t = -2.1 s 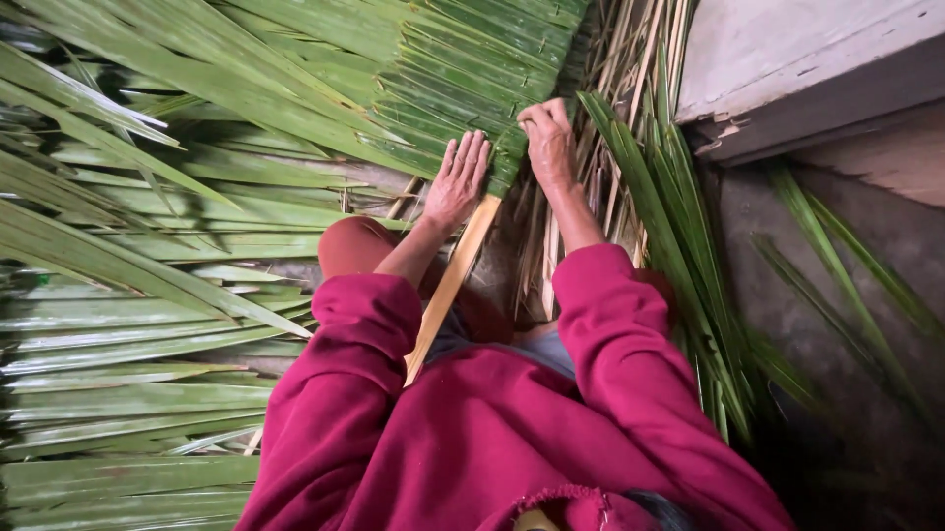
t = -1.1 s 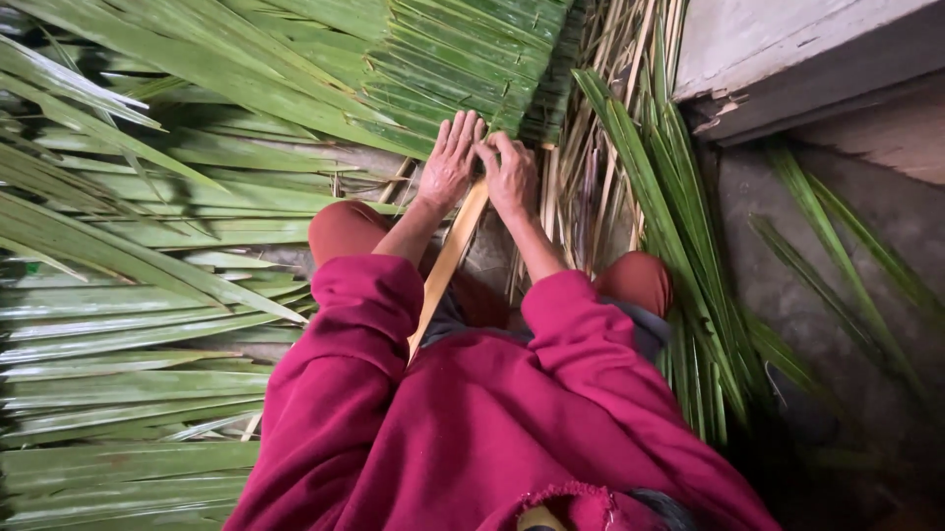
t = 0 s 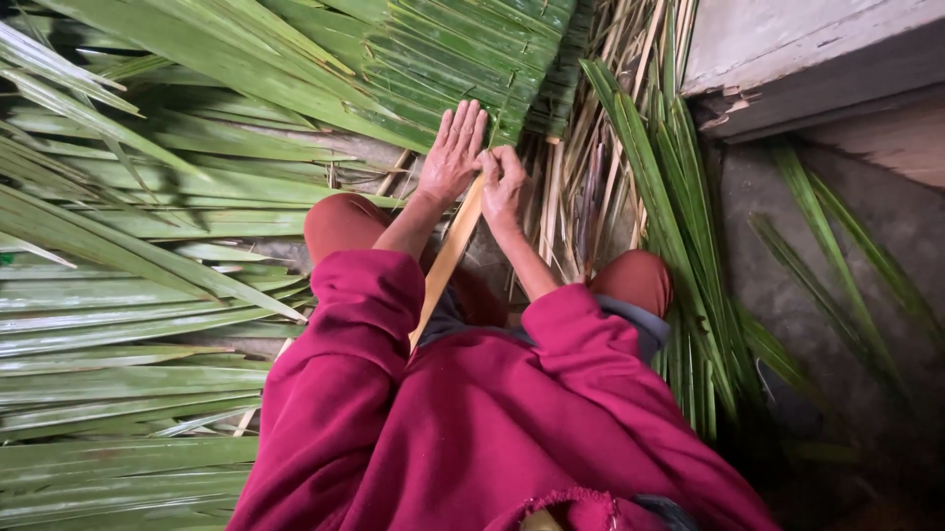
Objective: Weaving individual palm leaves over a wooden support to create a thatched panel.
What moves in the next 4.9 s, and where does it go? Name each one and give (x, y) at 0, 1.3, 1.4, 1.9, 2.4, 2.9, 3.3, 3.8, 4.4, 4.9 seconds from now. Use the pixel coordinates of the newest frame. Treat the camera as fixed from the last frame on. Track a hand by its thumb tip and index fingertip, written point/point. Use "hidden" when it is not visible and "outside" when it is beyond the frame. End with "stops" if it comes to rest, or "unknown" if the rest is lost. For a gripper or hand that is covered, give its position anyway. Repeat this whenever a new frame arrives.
thatched palm panel on a wooden slat: (470, 53) (471, 64) (471, 60) (470, 60) (475, 77) (468, 99) (471, 89) (438, 100) stops
thin pale stitching strip: (489, 145) hidden hidden hidden hidden hidden hidden (507, 71) stops
left hand: (483, 144)/(484, 110) (479, 146)/(482, 109) (480, 147)/(482, 110) (481, 143)/(482, 111) (463, 181)/(470, 139) (475, 205)/(465, 209) (496, 180)/(489, 192) (461, 173)/(459, 185) (485, 170)/(497, 170) (501, 183)/(509, 188)
right hand: (485, 152)/(480, 165) (479, 174)/(478, 184) (479, 175)/(476, 183) (477, 178)/(475, 185) (488, 187)/(493, 183) (508, 237)/(512, 234) (553, 217)/(553, 216) (638, 220)/(669, 197) (659, 192)/(667, 165) (629, 214)/(660, 184)

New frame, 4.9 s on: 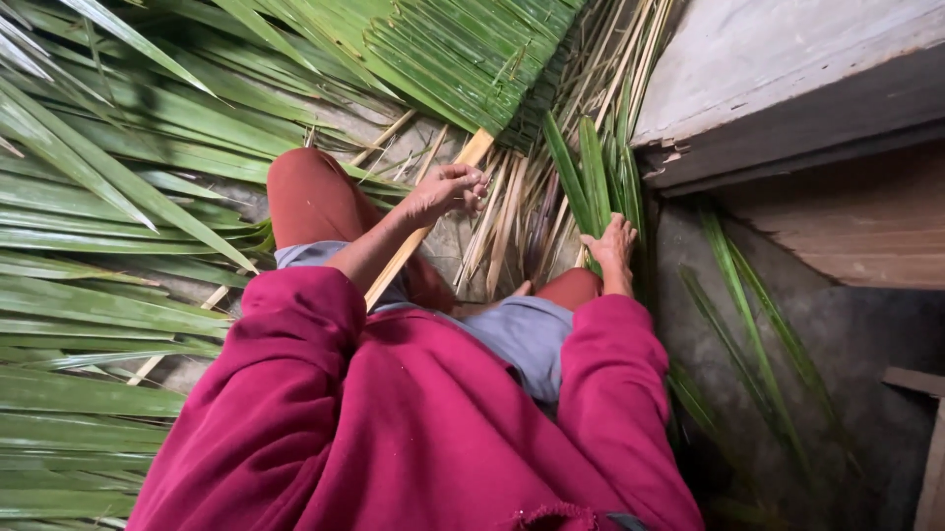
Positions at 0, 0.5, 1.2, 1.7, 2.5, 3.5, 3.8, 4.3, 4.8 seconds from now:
small bunch of long green palm leaves: (607, 236) (616, 209) (558, 206) (539, 193) (537, 199) (534, 201) stops
left hand: (481, 173)/(486, 181) (499, 185)/(495, 178) (520, 178)/(520, 174) (521, 176)/(523, 172) (523, 176)/(524, 174) (518, 169)/(520, 169) (519, 171)/(520, 171) (522, 173)/(520, 170) (515, 165)/(514, 169)
right hand: (581, 239)/(611, 217) (615, 225)/(640, 196) (578, 201)/(593, 173) (548, 182)/(557, 144) (542, 187)/(550, 151) (544, 183)/(548, 153) (545, 184)/(548, 154) (541, 184)/(542, 153) (536, 182)/(536, 149)

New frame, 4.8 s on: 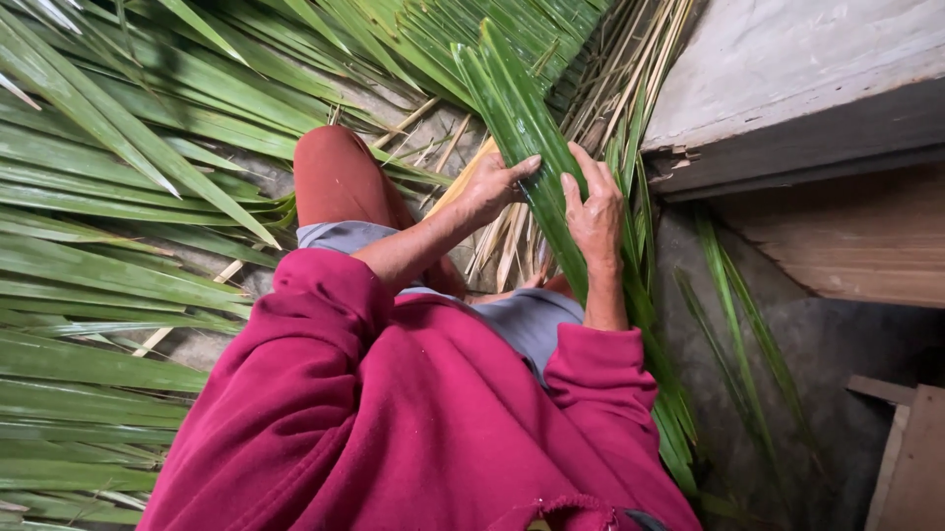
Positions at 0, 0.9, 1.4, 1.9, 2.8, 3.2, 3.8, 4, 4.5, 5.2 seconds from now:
small bunch of long green palm leaves: (555, 199) (492, 167) (495, 163) (482, 153) (479, 158) (476, 161) (476, 165) (474, 168) (482, 176) (486, 172)
left hand: (542, 159)/(540, 163) (439, 125)/(434, 136) (446, 118)/(439, 134) (443, 118)/(440, 128) (451, 127)/(446, 130) (451, 131)/(446, 134) (457, 129)/(452, 133) (454, 132)/(449, 136) (469, 147)/(457, 151) (477, 136)/(463, 143)
right hand: (566, 178)/(570, 144) (507, 172)/(509, 144) (514, 167)/(533, 171) (491, 150)/(509, 175) (484, 142)/(509, 167) (486, 146)/(511, 166) (479, 144)/(508, 164) stops

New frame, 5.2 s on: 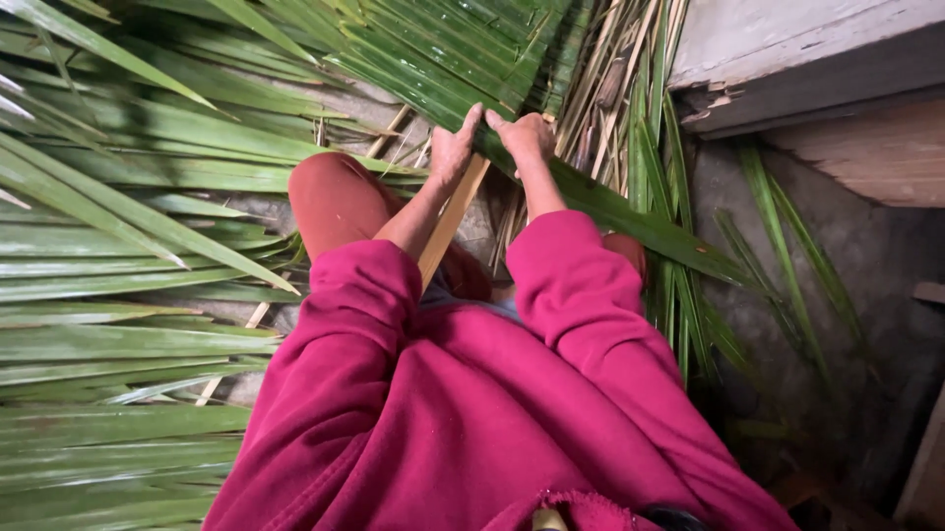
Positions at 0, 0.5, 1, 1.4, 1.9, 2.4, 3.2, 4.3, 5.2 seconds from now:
thatched palm panel on a wooden slat: (475, 38) (475, 38) (475, 38) (486, 7) (489, 2) outside (478, 11) (478, 26) (486, 10)
small bunch of long green palm leaves: (499, 146) (501, 142) (498, 125) (499, 122) (490, 115) (434, 80) (380, 61) (365, 59) (360, 94)
left hand: (482, 111)/(470, 119) (481, 105)/(471, 108) (489, 96)/(478, 105) (492, 100)/(478, 113) (480, 101)/(464, 139) (457, 76)/(450, 85) (438, 74)/(422, 80) (392, 46)/(386, 83) (392, 71)/(388, 98)
right hand: (485, 119)/(514, 137) (488, 112)/(522, 132) (491, 103)/(524, 116) (500, 94)/(521, 107) (497, 91)/(508, 95) (494, 85)/(499, 87) (485, 99)/(489, 103) (489, 111)/(487, 110) (520, 114)/(516, 109)

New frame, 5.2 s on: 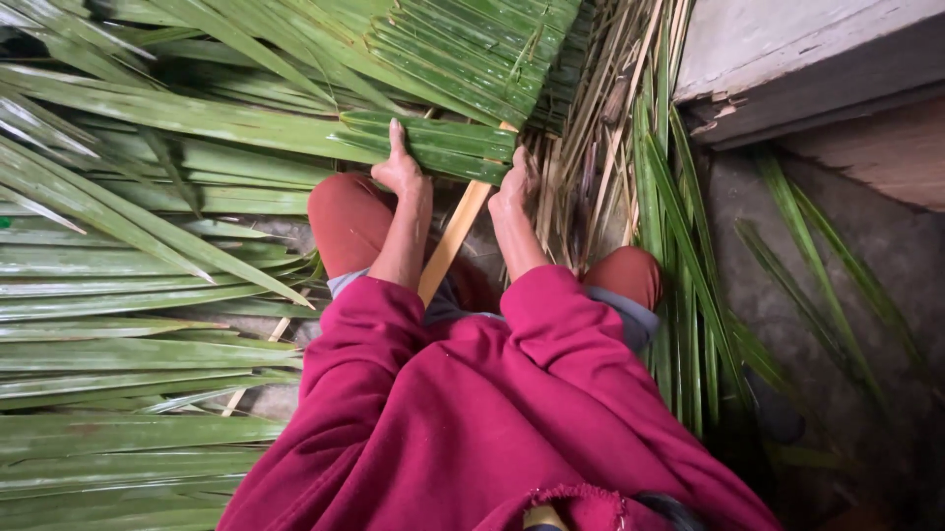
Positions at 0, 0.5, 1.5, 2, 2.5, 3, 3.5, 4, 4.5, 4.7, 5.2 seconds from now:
small bunch of long green palm leaves: (369, 137) (373, 118) (376, 111) (382, 100) (383, 103) (378, 98) (382, 95) (378, 101) stops
left hand: (396, 116)/(395, 139) (408, 108)/(399, 123) (402, 101)/(416, 136) (404, 85)/(409, 124) (406, 91)/(415, 129) (397, 83)/(408, 111) (424, 85)/(427, 127) (491, 140)/(473, 152) (492, 126)/(469, 133) (484, 123)/(465, 135) (476, 126)/(472, 139)
right hand: (520, 146)/(516, 141) (521, 141)/(525, 139) (533, 140)/(527, 135) (525, 117)/(520, 118) (511, 122)/(515, 116) (502, 120)/(525, 127) (510, 121)/(515, 119) (505, 120)/(517, 124) (489, 115)/(513, 125) (487, 115)/(518, 124) (544, 92)/(560, 64)

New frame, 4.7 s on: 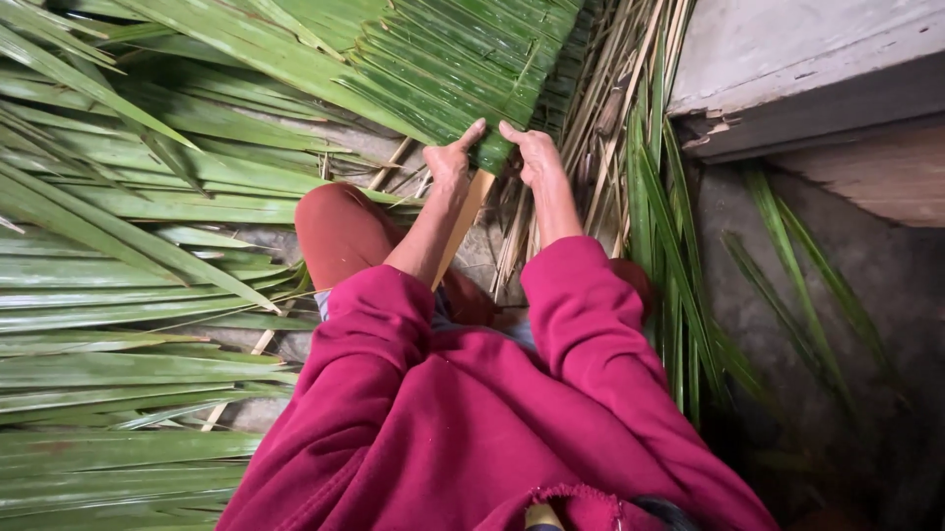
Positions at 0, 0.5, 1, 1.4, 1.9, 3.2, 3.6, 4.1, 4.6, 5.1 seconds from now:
thin pale stitching strip: (527, 62) (527, 62) (546, 60) (519, 108) (499, 115) (491, 108) (489, 106) hidden hidden hidden
right hand: (487, 117)/(516, 127) (543, 95)/(559, 68) (551, 61)/(539, 63) (505, 113)/(510, 112) (492, 119)/(500, 119) (507, 137)/(510, 126) (509, 165)/(509, 156) (494, 143)/(495, 136) (518, 137)/(508, 132) (521, 138)/(513, 135)

